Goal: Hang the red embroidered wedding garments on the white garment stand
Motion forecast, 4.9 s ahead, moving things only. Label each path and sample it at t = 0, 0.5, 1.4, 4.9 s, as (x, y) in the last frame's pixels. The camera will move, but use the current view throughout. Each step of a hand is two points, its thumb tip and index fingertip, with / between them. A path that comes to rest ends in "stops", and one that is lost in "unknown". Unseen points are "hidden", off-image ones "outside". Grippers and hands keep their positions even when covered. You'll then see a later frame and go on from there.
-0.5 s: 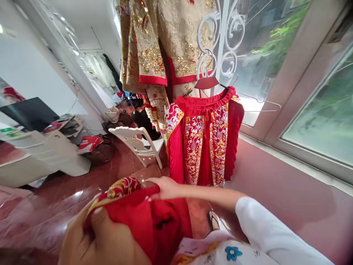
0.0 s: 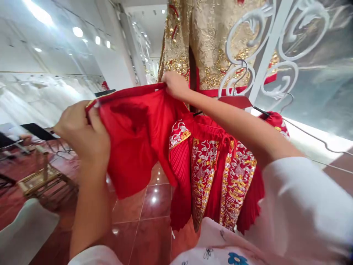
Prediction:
red embroidered jacket: (138, 132) (184, 144) (190, 153) (205, 153)
dark red hanger: (236, 102) (236, 102) (232, 101) (244, 97)
left hand: (93, 107)/(92, 102) (203, 139)/(203, 144) (209, 111)/(208, 109) (226, 97)/(218, 109)
right hand: (166, 80)/(165, 84) (192, 82)/(196, 91) (238, 94)/(229, 83) (329, 96)/(322, 106)

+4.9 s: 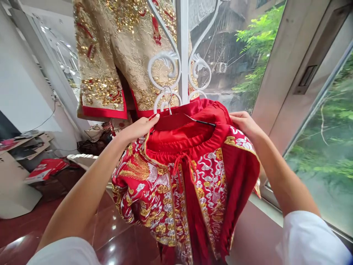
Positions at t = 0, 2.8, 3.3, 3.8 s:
red embroidered jacket: (154, 180) (159, 170) (174, 170) (174, 180)
right hand: (223, 114)/(223, 120) (234, 155)/(227, 158) unknown

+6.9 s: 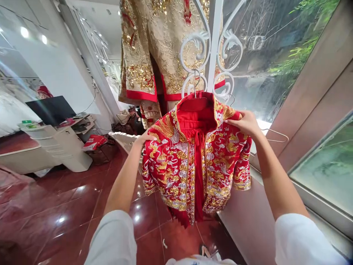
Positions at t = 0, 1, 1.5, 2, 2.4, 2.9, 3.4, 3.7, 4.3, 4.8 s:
red embroidered jacket: (196, 158) (193, 152) (194, 153) (192, 151) (192, 147) (191, 150) (187, 144) (189, 141) stops
left hand: (157, 137)/(161, 129) (186, 171)/(180, 166) (206, 190)/(205, 191) unknown
right hand: (225, 121)/(230, 119) (224, 171)/(222, 172) (200, 172)/(198, 176) (199, 171)/(197, 172) (198, 171)/(197, 171) (208, 189)/(211, 186) (211, 201)/(212, 201) (211, 205)/(211, 207) (211, 209)/(212, 208) (211, 209)/(212, 211)

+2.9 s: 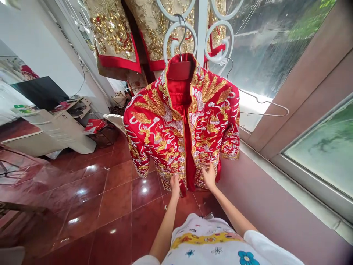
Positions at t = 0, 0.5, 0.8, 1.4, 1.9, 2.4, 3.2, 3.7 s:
red embroidered jacket: (185, 129) (181, 122) (182, 119) (183, 120) (181, 118) (185, 120) (186, 123) (188, 123)
left hand: (177, 171)/(180, 172) (185, 182)/(182, 184) (192, 187)/(190, 188) (195, 181)/(194, 186) (196, 181)/(197, 183) (195, 179)/(198, 187) (200, 178)/(203, 177) (202, 178)/(204, 175)
right hand: (200, 165)/(203, 163) (203, 175)/(204, 175) (202, 179)/(202, 180) (201, 182)/(202, 181) (201, 182)/(202, 184) (208, 180)/(208, 183) (206, 179)/(209, 185) (208, 183)/(211, 189)

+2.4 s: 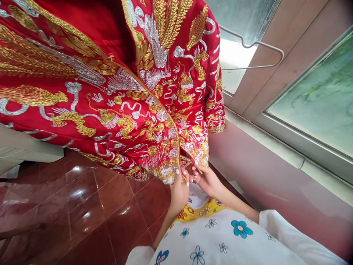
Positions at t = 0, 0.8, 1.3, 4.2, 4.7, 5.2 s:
left hand: (178, 169)/(184, 175) (185, 165)/(189, 161) (187, 164)/(189, 159) (190, 166)/(190, 162) (186, 167)/(182, 161) (187, 170)/(180, 161)
right hand: (194, 163)/(195, 166) (191, 167)/(196, 169) (193, 170)/(198, 173) (191, 163)/(189, 160) (187, 178)/(188, 189) (188, 168)/(190, 171)

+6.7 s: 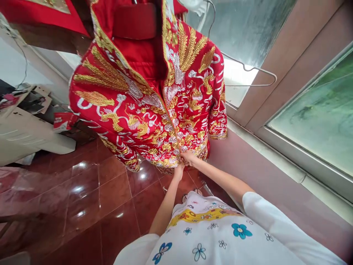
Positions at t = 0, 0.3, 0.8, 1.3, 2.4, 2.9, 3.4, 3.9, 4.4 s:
red embroidered jacket: (163, 103) (165, 109) (166, 111) (163, 113) (147, 114) (155, 121) (158, 105) (188, 165) (186, 171)
red embroidered pleated skirt: (168, 169) (168, 169) (168, 169) (168, 169) (168, 169) (168, 169) (176, 170) hidden hidden
dark red hanger: (136, 22) (136, 22) (136, 22) (136, 22) (136, 22) (136, 22) outside (182, 136) (180, 141)
left hand: (183, 159)/(182, 156) (182, 158)/(183, 162) (179, 147)/(180, 150) (170, 130)/(171, 131) (96, 87)/(58, 63) (75, 59)/(97, 80) (80, 46)/(76, 55) (159, 151)/(157, 152) (161, 152)/(160, 153)
right hand: (179, 152)/(180, 153) (177, 145)/(180, 147) (175, 140)/(176, 143) (167, 123)/(168, 128) (224, 10)/outside (202, 42)/(198, 61) (216, 27)/(227, 42) (211, 141)/(214, 142) (206, 145)/(208, 147)

